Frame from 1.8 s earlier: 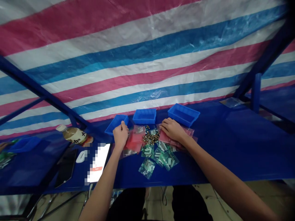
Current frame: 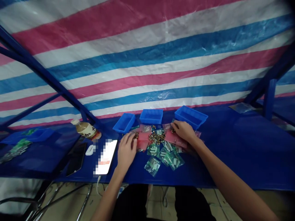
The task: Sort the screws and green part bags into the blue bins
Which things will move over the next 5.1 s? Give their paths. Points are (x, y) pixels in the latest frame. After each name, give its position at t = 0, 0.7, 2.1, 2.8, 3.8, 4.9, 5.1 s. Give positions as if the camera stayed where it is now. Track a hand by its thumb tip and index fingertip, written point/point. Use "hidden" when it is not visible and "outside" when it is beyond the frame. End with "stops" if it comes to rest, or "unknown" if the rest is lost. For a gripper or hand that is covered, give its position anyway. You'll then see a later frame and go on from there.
pile of pink plastic bags: (177, 138) (173, 135) (164, 136) (174, 137) (169, 142) (164, 141) (166, 139)
left hand: (137, 139)/(137, 133) (149, 142)/(142, 129) (152, 144)/(142, 132) (149, 145)/(144, 134) (152, 148)/(147, 137) (134, 133)/(132, 125) (133, 126)/(131, 120)
right hand: (173, 124)/(175, 128) (174, 137)/(175, 128) (156, 148)/(163, 129) (152, 144)/(147, 130) (158, 125)/(154, 126) (157, 130)/(151, 125) (172, 117)/(171, 112)

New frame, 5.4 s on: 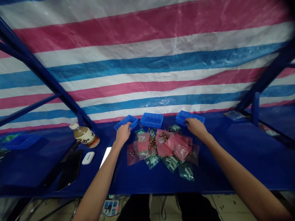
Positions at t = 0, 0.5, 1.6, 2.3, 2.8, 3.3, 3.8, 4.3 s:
blue plastic bin: (126, 123) (130, 122) (129, 124) (130, 122) (135, 126) (123, 131) (127, 127) (130, 127)
blue plastic bin: (152, 120) (152, 120) (152, 120) (152, 122) (159, 111) (150, 120) (151, 124) (153, 122)
blue plastic bin: (190, 119) (176, 118) (179, 120) stops
left hand: (130, 128)/(132, 125) (132, 128)/(135, 124) (130, 129)/(133, 126) (135, 126)/(136, 125) (140, 132)/(141, 131) (130, 133)/(131, 132) (133, 131)/(134, 130) (135, 132)/(136, 131)
right hand: (187, 124)/(184, 123) (174, 123)/(171, 122) (177, 124)/(173, 122) (158, 124)/(156, 125) (164, 117)/(162, 115) (156, 123)/(154, 124) (158, 126)/(156, 126) (170, 119)/(170, 114)

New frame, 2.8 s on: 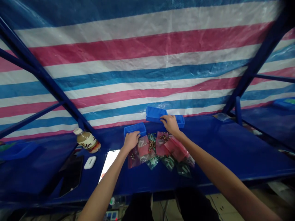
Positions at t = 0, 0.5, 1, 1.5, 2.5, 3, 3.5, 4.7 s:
blue plastic bin: (135, 130) (124, 135) (127, 131) (130, 131) (130, 131) (129, 133) stops
blue plastic bin: (156, 115) (149, 123) (150, 127) stops
pink plastic bag: (177, 149) (177, 149) (177, 149) (177, 149) (177, 149) (175, 149) (174, 147) (164, 135)
left hand: (139, 135)/(141, 134) (130, 137)/(131, 136) (133, 134)/(134, 134) (135, 135)/(136, 135) (137, 134)/(136, 130) (147, 140)/(148, 144) (157, 141)/(158, 149) (164, 140)/(164, 144)
right hand: (161, 120)/(159, 119) (154, 126)/(152, 127) (156, 129)/(155, 129) (167, 122)/(166, 118) (174, 127)/(173, 124) (176, 149)/(177, 147) (175, 148)/(178, 146) (168, 141)/(165, 137)

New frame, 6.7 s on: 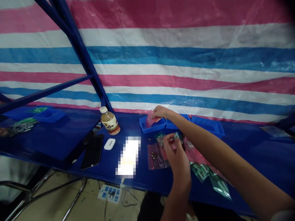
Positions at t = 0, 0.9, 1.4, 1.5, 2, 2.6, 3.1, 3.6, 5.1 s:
pink plastic bag: (151, 119) (150, 126) (150, 126) (150, 126) (150, 126) (150, 126) hidden hidden hidden
pink plastic bag: hidden hidden hidden (175, 128) (175, 140) (172, 140) (153, 121) (155, 120) (152, 122)
left hand: (176, 139)/(175, 136) (225, 163)/(230, 158) (182, 139)/(185, 136) (165, 135)/(167, 132) (169, 138)/(169, 138) (167, 146)/(167, 142) (161, 148)/(160, 145) (162, 147)/(162, 146) (139, 146)/(139, 142)

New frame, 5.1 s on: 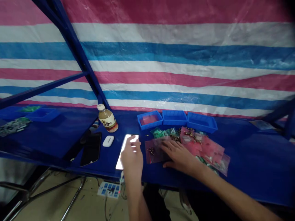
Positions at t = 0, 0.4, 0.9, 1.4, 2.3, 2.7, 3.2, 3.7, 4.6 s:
pink plastic bag: (157, 150) (162, 150) (162, 149) (168, 137) (208, 140) (229, 142) (221, 149) (222, 160) (208, 147)
left hand: (137, 141)/(137, 138) (143, 138)/(142, 136) (153, 154)/(153, 145) (155, 166)/(149, 151) (174, 130)/(176, 130) (195, 139)/(191, 139) (196, 147)/(191, 143) (183, 140)/(187, 140) (191, 146)/(185, 145)
right hand: (164, 160)/(159, 147) (170, 153)/(164, 147) (168, 144)/(163, 139) (174, 135)/(169, 133) (200, 142)/(193, 137) (214, 144)/(205, 142) (210, 144)/(202, 145) (213, 153)/(205, 154) (201, 149)/(194, 147)

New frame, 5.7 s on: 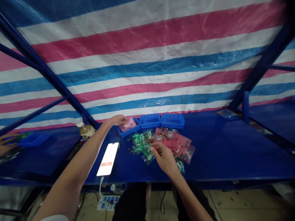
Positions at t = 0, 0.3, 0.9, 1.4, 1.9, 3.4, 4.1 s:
pile of pink plastic bags: (175, 142) (175, 142) (175, 142) (175, 142) (175, 142) (169, 143) (168, 142)
green parts bag: (137, 139) (137, 139) (138, 139) (138, 140) (137, 139) (167, 120) (167, 120)
right hand: (152, 148)/(152, 147) (152, 147)/(151, 147) (155, 147)/(154, 148) (155, 147)/(154, 149) (152, 148)/(152, 141) (163, 136)/(162, 134) (162, 133)/(163, 135)

